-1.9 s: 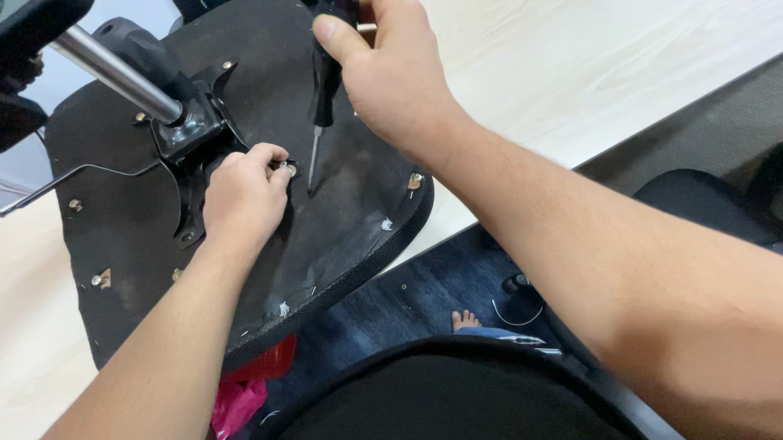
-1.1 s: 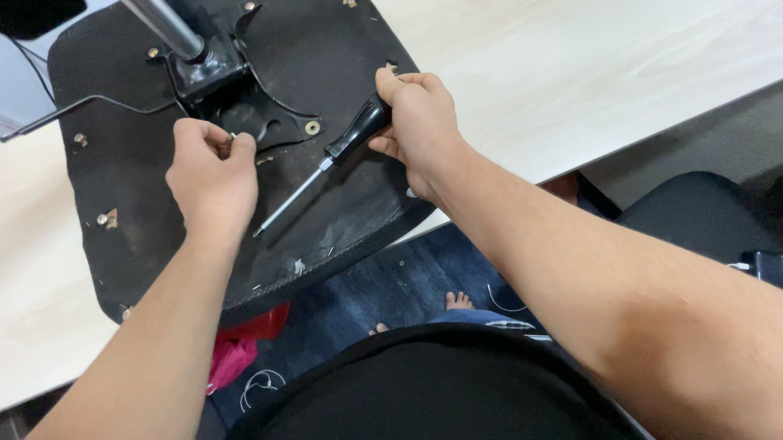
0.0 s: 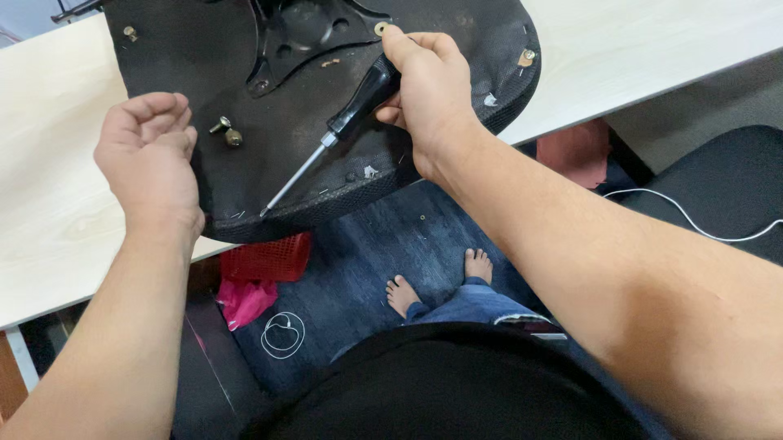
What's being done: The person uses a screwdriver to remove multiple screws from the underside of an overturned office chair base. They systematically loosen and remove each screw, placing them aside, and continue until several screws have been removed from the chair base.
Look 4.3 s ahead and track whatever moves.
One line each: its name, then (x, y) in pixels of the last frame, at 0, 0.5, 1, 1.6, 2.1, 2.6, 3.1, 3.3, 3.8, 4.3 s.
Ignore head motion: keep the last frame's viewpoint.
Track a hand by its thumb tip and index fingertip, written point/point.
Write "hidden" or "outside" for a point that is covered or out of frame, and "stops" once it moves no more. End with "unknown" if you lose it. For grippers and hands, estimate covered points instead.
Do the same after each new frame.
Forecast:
black-handled screwdriver: (351, 115) (338, 125) (326, 122) (168, 122) outside outside outside outside outside outside
left hand: (184, 132)/(172, 101) (116, 196)/(99, 167) (153, 210)/(131, 208) (184, 215)/(174, 206) (176, 228)/(162, 222) (179, 236)/(162, 231) (179, 234)/(175, 244) stops
right hand: (388, 31)/(389, 42) (368, 37)/(373, 47) (359, 28)/(366, 46) (114, 63)/(165, 72) outside outside outside outside outside outside

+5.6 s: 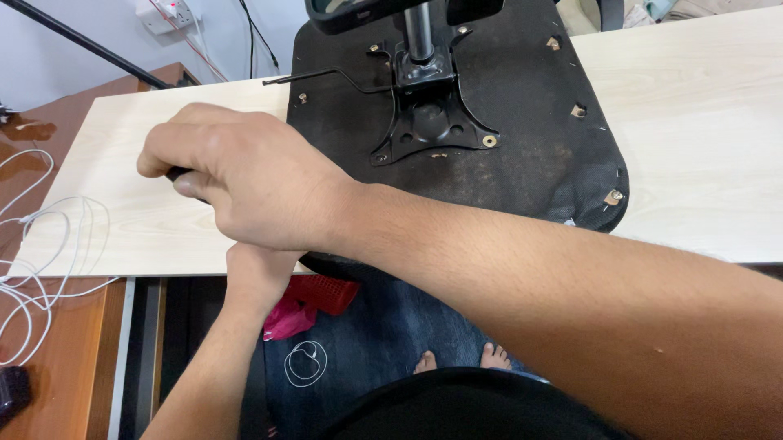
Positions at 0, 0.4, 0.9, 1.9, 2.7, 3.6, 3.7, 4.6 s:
black-handled screwdriver: (180, 175) (174, 179) (193, 161) (198, 168) (216, 163) (219, 147) (214, 158) (216, 143)
left hand: (306, 229)/(292, 208) (297, 219)/(290, 197) (303, 247)/(289, 252) (302, 234)/(290, 233) (269, 190)/(259, 178) (269, 190)/(250, 175) (269, 190)/(256, 185) (270, 198)/(248, 186)
right hand: (176, 185)/(152, 171) (175, 189)/(148, 174) (182, 161)/(147, 125) (179, 194)/(163, 160) (196, 180)/(183, 155) (198, 165)/(184, 142) (203, 143)/(180, 132) (193, 162)/(174, 127)

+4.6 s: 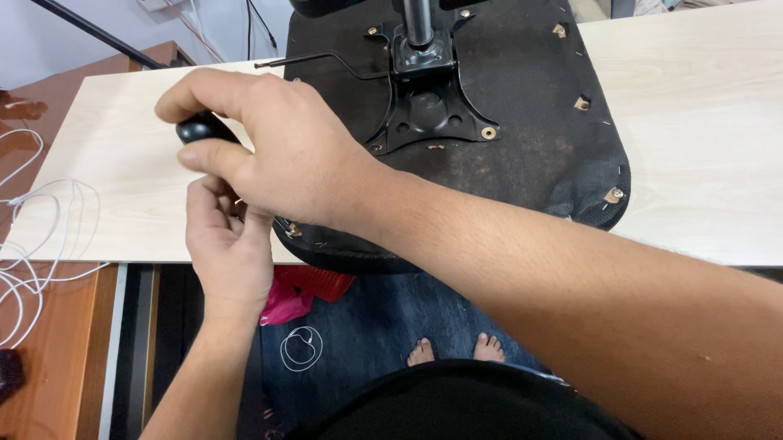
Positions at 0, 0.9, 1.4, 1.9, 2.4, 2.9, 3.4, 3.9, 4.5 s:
black-handled screwdriver: (210, 131) (201, 138) (206, 144) (201, 141) (186, 147) (196, 151) (200, 145) (194, 144) (197, 136)
left hand: (268, 188)/(245, 176) (266, 193)/(242, 181) (268, 190)/(232, 171) (266, 194)/(230, 176) (265, 195)/(238, 168) (263, 191)/(247, 175) (265, 189)/(248, 174) (261, 193)/(243, 174) (267, 189)/(228, 161)
right hand: (185, 151)/(164, 113) (184, 154)/(160, 123) (175, 162)/(153, 137) (176, 155)/(150, 133) (168, 152)/(134, 133) (184, 137)/(139, 105) (193, 136)/(153, 99) (195, 144)/(152, 110) (177, 158)/(150, 123)

